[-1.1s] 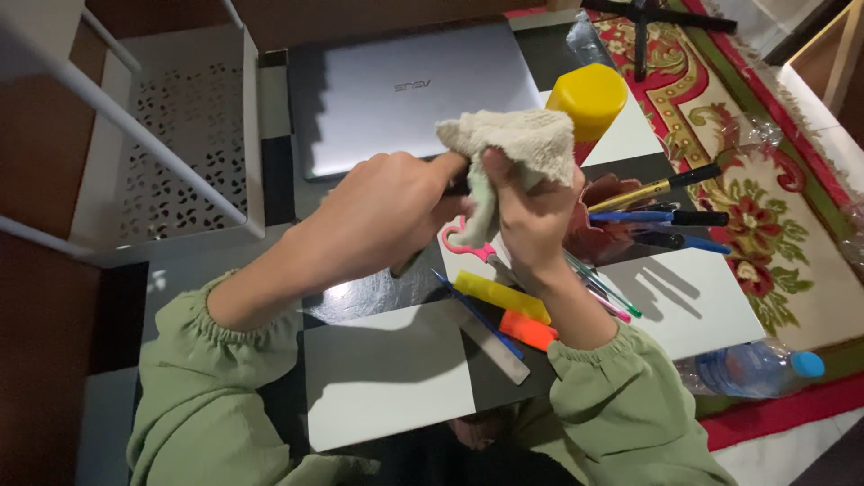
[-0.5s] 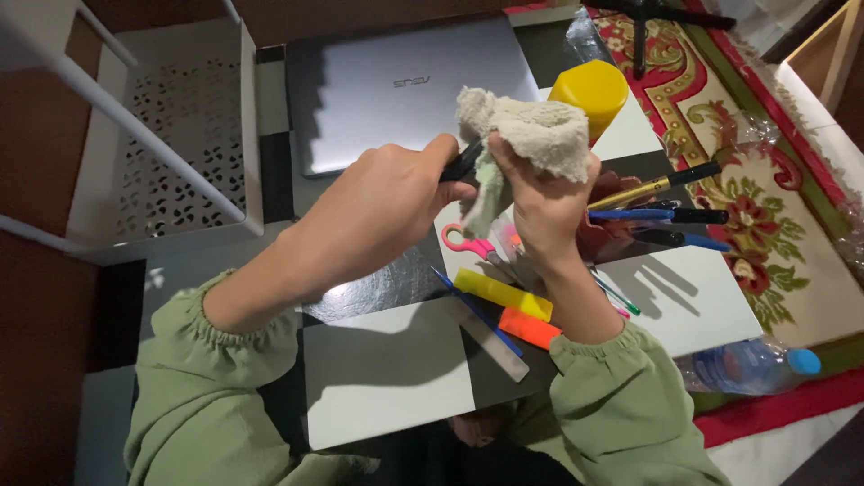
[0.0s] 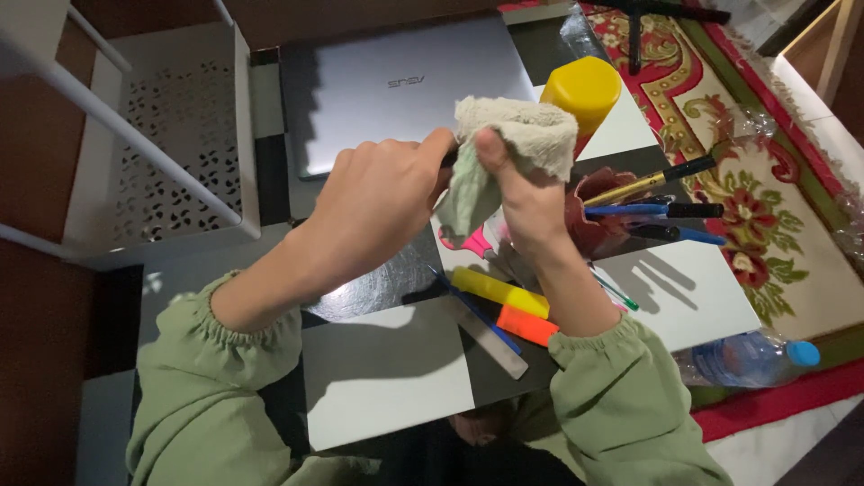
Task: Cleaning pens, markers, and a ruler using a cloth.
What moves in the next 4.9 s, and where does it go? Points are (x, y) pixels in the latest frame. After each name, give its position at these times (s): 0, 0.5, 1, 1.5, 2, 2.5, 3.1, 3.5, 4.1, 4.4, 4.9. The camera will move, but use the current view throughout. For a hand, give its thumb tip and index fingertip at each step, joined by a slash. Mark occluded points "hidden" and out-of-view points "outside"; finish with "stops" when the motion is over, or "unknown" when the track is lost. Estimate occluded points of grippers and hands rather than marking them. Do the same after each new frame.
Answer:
off-white cleaning cloth: (510, 143) (500, 148) (498, 146) (469, 177) (449, 167) (446, 183) (440, 188) (431, 200) (416, 226) (416, 229) (442, 210)
black permanent marker: (448, 158) (468, 172) (444, 120) (451, 148) (423, 101) (427, 119) (412, 93) (436, 150) (412, 169) (398, 194) (448, 159)
left hand: (446, 178)/(431, 163) (454, 186)/(458, 171) (441, 146)/(430, 133) (432, 166)/(443, 133) (443, 136)/(431, 110) (449, 136)/(424, 85) (404, 83)/(411, 84) (424, 151)/(425, 135) (414, 178)/(402, 164) (412, 173)/(383, 156) (449, 170)/(452, 123)
right hand: (483, 146)/(483, 126) (510, 144)/(484, 132) (462, 164)/(474, 124) (422, 199)/(430, 145) (435, 201)/(441, 144) (435, 182)/(417, 164) (422, 204)/(416, 165) (413, 212)/(402, 186) (402, 226)/(392, 203) (413, 230)/(402, 212) (430, 184)/(433, 175)

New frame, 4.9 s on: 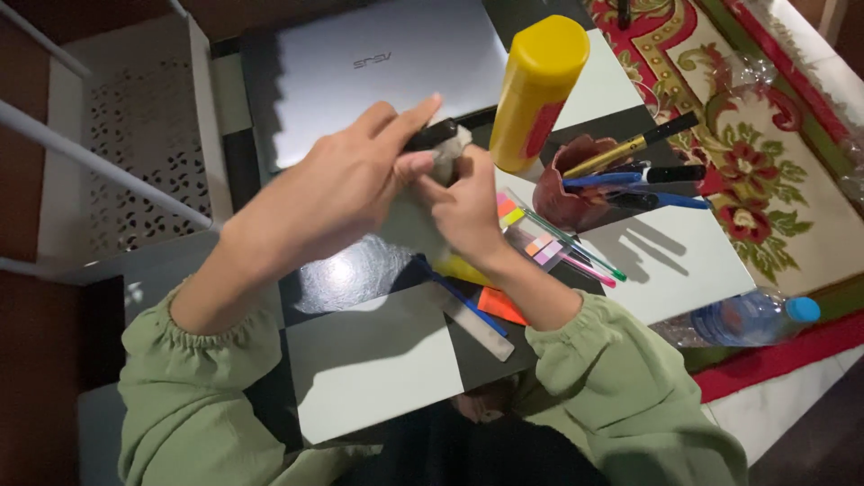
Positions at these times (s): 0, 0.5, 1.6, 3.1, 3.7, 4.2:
off-white cleaning cloth: (423, 196) (458, 142) (448, 127) (595, 180) (516, 229) (496, 288)
black permanent marker: (416, 142) (421, 142) (400, 140) (508, 178) (509, 188) (629, 74)
left hand: (417, 154)/(416, 103) (419, 181)/(420, 124) (381, 170)/(380, 133) (535, 189)/(544, 170) (527, 223)/(524, 198) (613, 102)/(616, 46)
right hand: (407, 169)/(410, 159) (439, 133)/(440, 117) (431, 135)/(427, 118) (533, 203)/(550, 173) (486, 245)/(475, 213) (465, 288)/(468, 292)

